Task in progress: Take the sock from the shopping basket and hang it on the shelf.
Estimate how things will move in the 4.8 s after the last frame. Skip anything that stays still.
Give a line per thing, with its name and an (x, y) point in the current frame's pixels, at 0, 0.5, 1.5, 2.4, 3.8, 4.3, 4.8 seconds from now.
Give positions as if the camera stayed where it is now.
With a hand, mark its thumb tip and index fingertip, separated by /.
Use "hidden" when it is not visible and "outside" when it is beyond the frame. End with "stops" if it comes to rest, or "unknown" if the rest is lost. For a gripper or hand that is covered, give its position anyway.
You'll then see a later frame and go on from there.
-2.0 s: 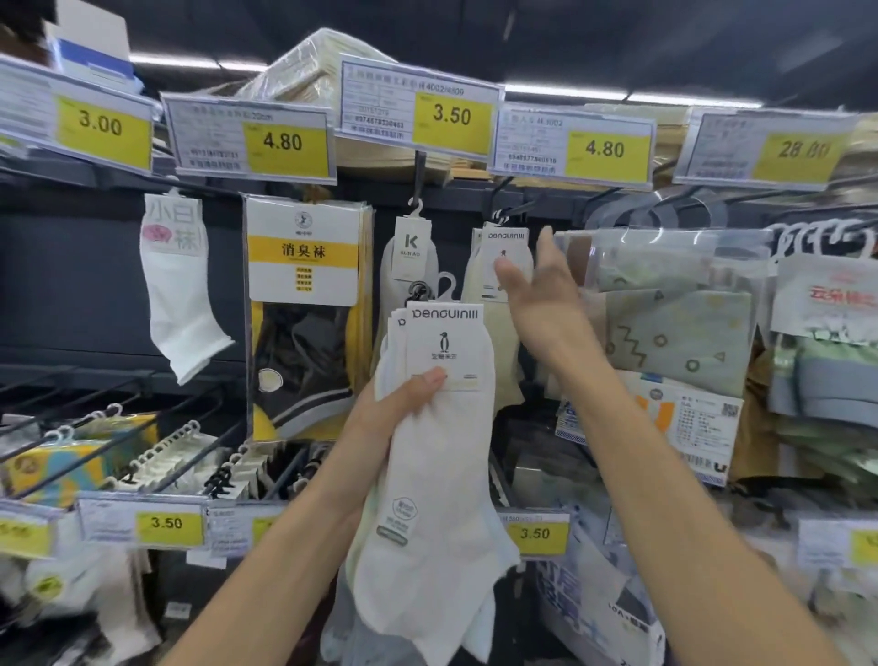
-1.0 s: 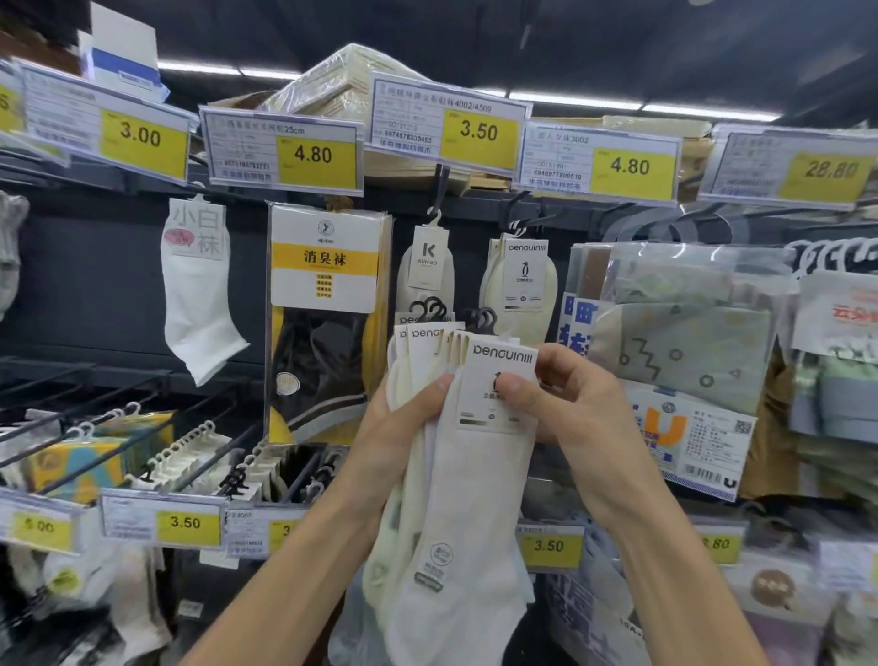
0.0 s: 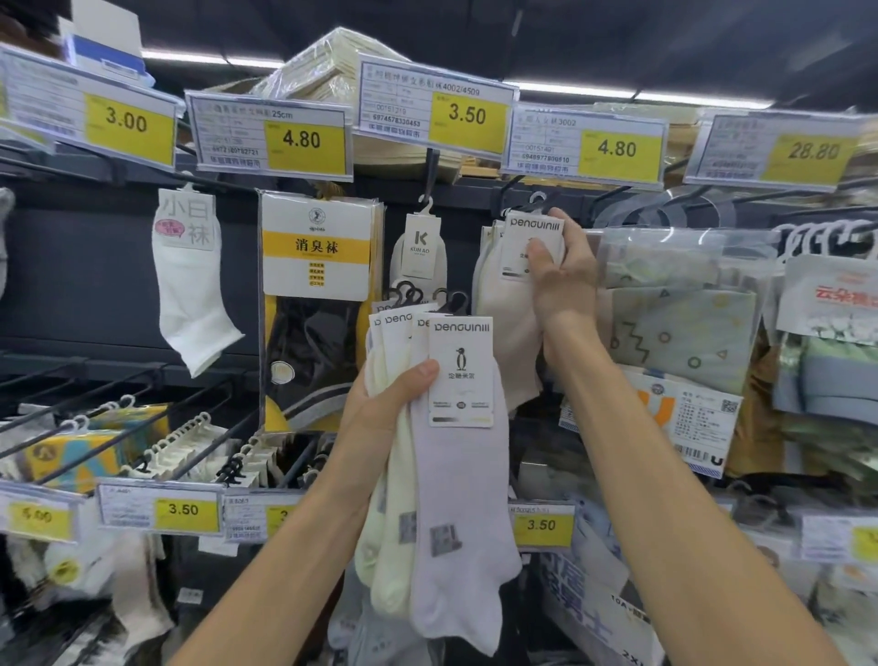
lavender ankle socks: (462, 488) (463, 488) (539, 360) (509, 300) hidden hidden hidden
pale green ankle socks: (395, 488) (397, 489) (429, 473) (429, 475) (523, 337) (472, 289) (472, 289)
pale lilac ankle socks: hidden hidden hidden (451, 589) (430, 461) (432, 460) (493, 393)
left hand: (433, 369)/(432, 340) (441, 369)/(437, 340) (442, 362)/(439, 339) (459, 376)/(456, 345) (438, 365)/(449, 347) (450, 363)/(448, 340) (475, 397)/(474, 376)
right hand: (538, 243)/(554, 211) (530, 273)/(555, 236) (555, 266)/(555, 245) (477, 310)/(491, 272) (534, 238)/(543, 210) (523, 271)/(537, 235) (544, 279)/(554, 246)

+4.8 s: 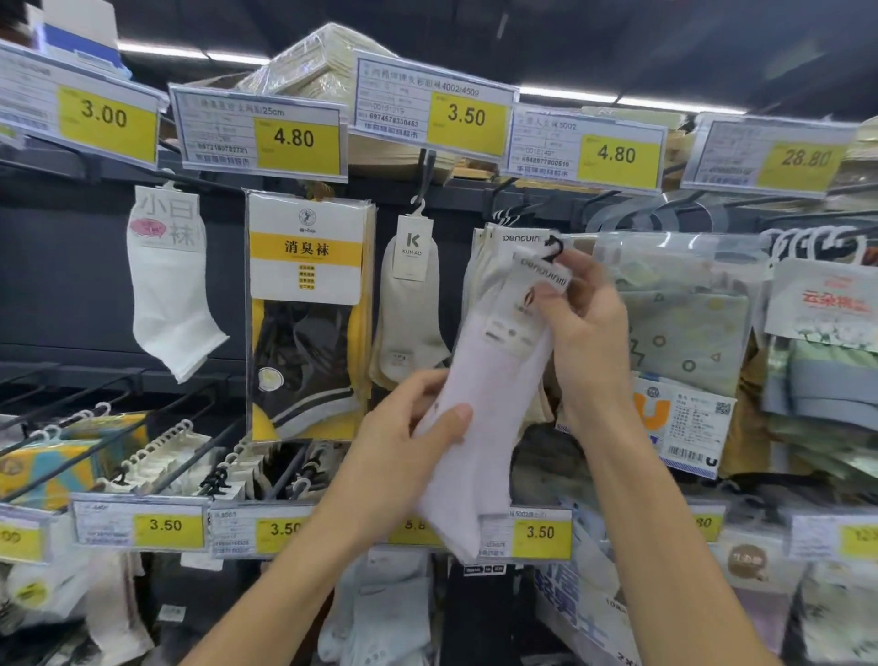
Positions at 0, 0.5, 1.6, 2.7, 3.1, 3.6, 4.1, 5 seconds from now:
pale lilac ankle socks: (490, 398) (498, 340) hidden hidden hidden hidden hidden (111, 495)
left hand: (472, 403)/(470, 381) (467, 442)/(473, 428) unknown
right hand: (540, 283)/(549, 250) (527, 259)/(542, 215) unknown

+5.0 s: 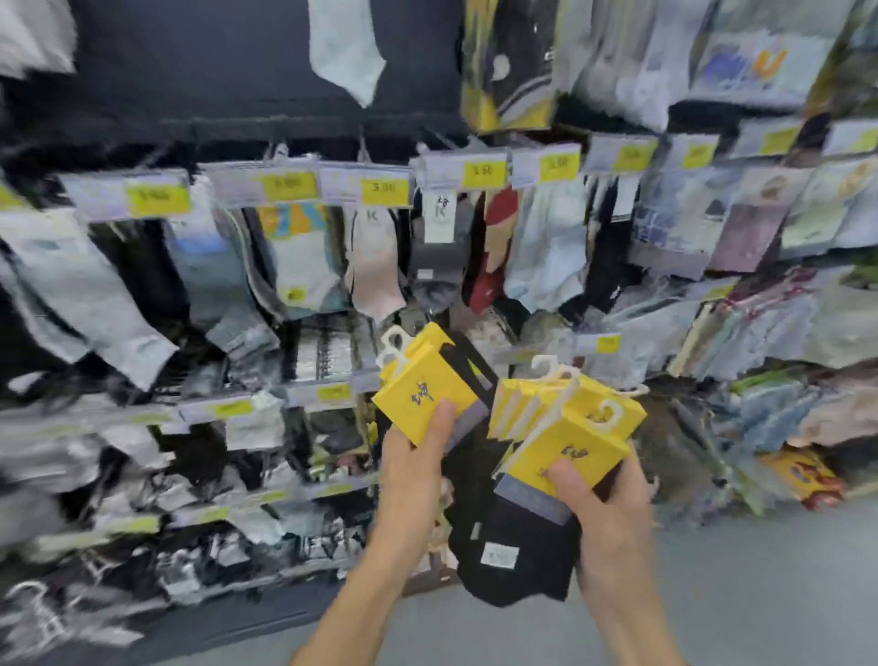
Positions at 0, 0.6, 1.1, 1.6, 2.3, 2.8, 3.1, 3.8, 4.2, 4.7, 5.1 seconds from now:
black socks with yellow label: (538, 508) (522, 486) (379, 522) (404, 555) (470, 542) (444, 548) (417, 556) (386, 474) (377, 457) (364, 497) (364, 497)
black socks with yellow label: (497, 460) (442, 479) (323, 490) (357, 522) (428, 539) (405, 558) (388, 575) (381, 568) (374, 549) (366, 561) (382, 553)
black socks with yellow label: (446, 419) (315, 396) hidden hidden hidden hidden hidden (377, 521) (370, 520) (340, 528) (349, 542)
black socks with yellow label: hidden hidden hidden hidden hidden hidden hidden (379, 514) (373, 512) (349, 517) (353, 511)
left hand: (449, 403)/(449, 394) (317, 367)/(303, 346) (339, 435)/(370, 424) (375, 502)/(379, 478) (424, 508)/(410, 498) (408, 525)/(401, 515) (395, 543)/(383, 532) (383, 554)/(368, 525) (379, 575)/(371, 530) (366, 533)/(359, 524) (359, 530)/(363, 517)
right hand: (545, 480)/(561, 435) (475, 384)/(468, 381) (362, 466)/(368, 424) (393, 495)/(415, 473) (453, 487)/(451, 465) (436, 505)/(438, 487) (417, 518)/(415, 514) (387, 453)/(385, 441) (378, 448)/(377, 438) (366, 538)/(367, 518) (376, 537)/(375, 522)

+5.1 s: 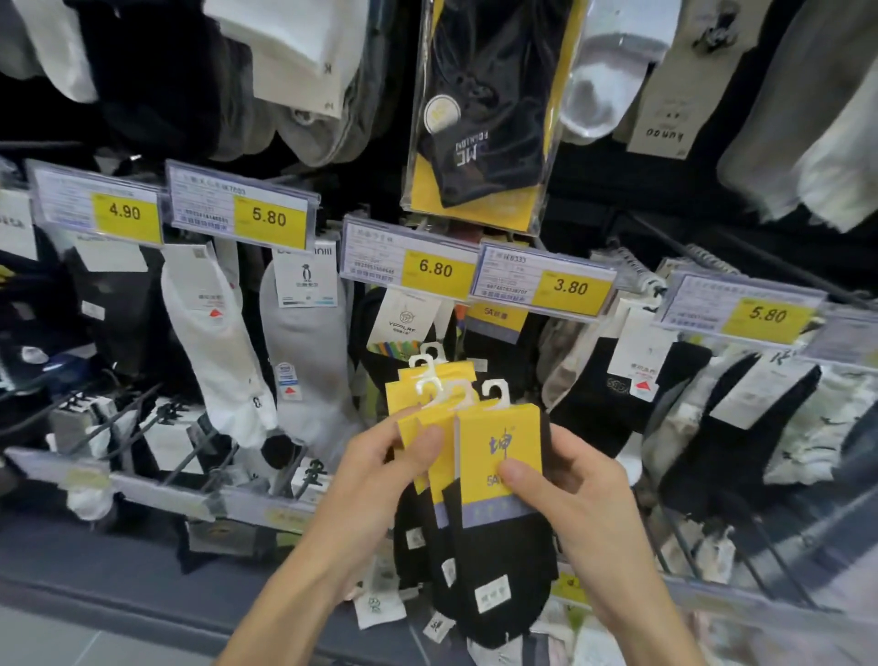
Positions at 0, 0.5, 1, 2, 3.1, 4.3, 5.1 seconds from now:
black socks with yellow label: (502, 522) (547, 414) (507, 369) (513, 354) hidden hidden hidden
black socks with yellow label: (409, 453) (439, 464) (433, 478) (502, 488) (516, 357) hidden hidden
black socks with yellow label: (446, 373) (429, 352) (436, 361) (432, 478) (462, 458) (504, 369) hidden
left hand: (451, 423)/(463, 411) (425, 403)/(431, 383) (433, 410)/(421, 398) (460, 431)/(454, 405) (455, 411)/(465, 421) (492, 488)/(485, 478) unknown
right hand: (494, 468)/(497, 430) (559, 355)/(559, 331) (517, 315)/(518, 284) (502, 449)/(515, 416) (520, 320)/(521, 296) (525, 321)/(526, 296) unknown

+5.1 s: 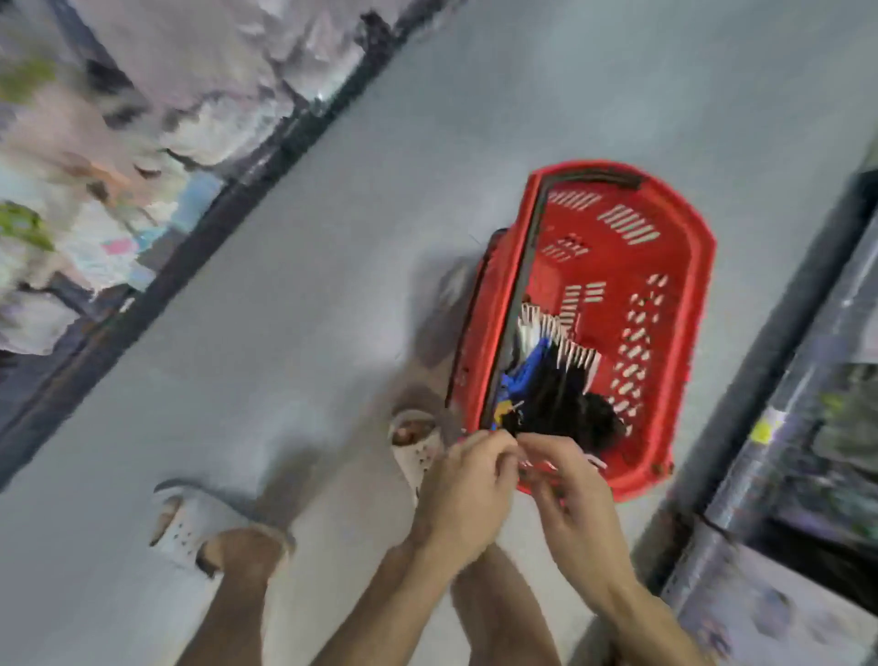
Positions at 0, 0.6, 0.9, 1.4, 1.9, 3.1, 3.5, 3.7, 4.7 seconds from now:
black socks with white label: (590, 409) (608, 396) (601, 388) (605, 390) (645, 381) hidden hidden hidden hidden
bunch of black and blue socks with neon trim: (535, 384) (560, 374) (546, 370) (551, 379) (577, 365) hidden hidden hidden hidden
left hand: (510, 455)/(522, 456) (557, 401)/(550, 363) (549, 390)/(532, 351) (575, 364)/(538, 354) (583, 345)/(573, 337) unknown
right hand: (538, 478)/(516, 442) (568, 383)/(599, 378) (548, 363)/(600, 359) (582, 374)/(601, 372) (636, 380)/(659, 358) unknown

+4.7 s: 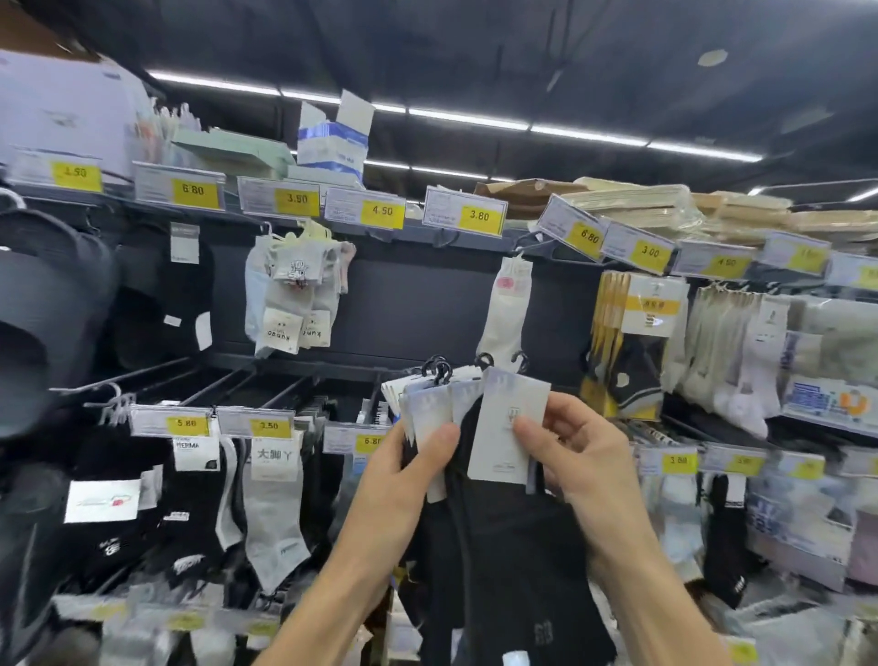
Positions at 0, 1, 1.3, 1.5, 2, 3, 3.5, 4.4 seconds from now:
black socks with white label: (521, 549) (455, 305) (458, 311) (453, 308) (421, 290) (421, 290) (421, 290) hidden
navy socks with white label: (446, 549) (408, 386) (411, 389) (413, 386) (425, 389) (471, 328) (448, 312) (435, 293)
bunch of black and blue socks with neon trim: (409, 481) (439, 332) (440, 336) (440, 338) (377, 423) (379, 421) (378, 420) (386, 415)
left hand: (458, 420)/(468, 411) (403, 322)/(421, 338) (407, 323)/(422, 339) (408, 323)/(425, 331) (414, 325)/(421, 330) (404, 326)/(412, 320) (407, 327)/(415, 324) (410, 328)/(426, 330)
right hand: (513, 417)/(514, 395) (466, 269)/(471, 248) (459, 265)/(465, 241) (452, 267)/(459, 243) (426, 312)/(440, 304) (477, 275)/(487, 249) (447, 276)/(461, 242) (434, 337)/(436, 318)

